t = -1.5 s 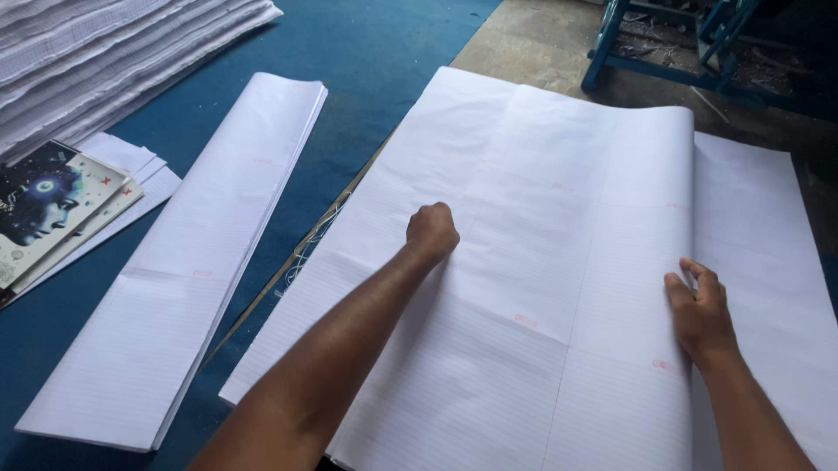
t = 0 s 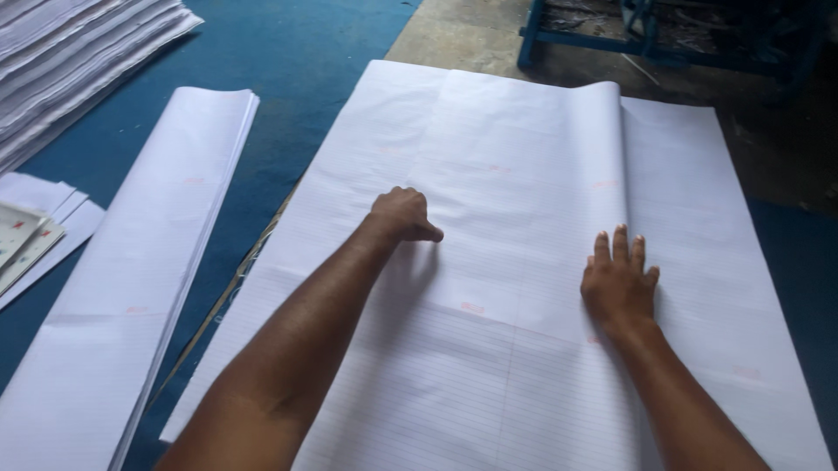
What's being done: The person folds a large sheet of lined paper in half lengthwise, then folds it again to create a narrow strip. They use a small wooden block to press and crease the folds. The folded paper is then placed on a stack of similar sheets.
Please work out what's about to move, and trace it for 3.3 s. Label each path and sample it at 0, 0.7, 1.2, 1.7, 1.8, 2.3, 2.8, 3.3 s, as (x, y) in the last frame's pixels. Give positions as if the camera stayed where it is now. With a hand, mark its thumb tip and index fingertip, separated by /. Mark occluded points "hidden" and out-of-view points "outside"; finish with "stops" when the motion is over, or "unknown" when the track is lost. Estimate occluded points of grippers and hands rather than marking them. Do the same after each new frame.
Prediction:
small dark wooden block: hidden hidden outside outside outside (695, 232) (582, 273) (609, 243)
left hand: (434, 241)/(410, 227) (454, 252)/(440, 208) (450, 253)/(440, 204) (450, 251)/(441, 203) (451, 251)/(440, 204) (450, 253)/(456, 197) stops
right hand: (589, 260)/(605, 233) (711, 288)/(715, 285) (817, 442)/(826, 439) outside outside (713, 254)/(709, 219) (587, 281)/(578, 260) (616, 255)/(610, 228)

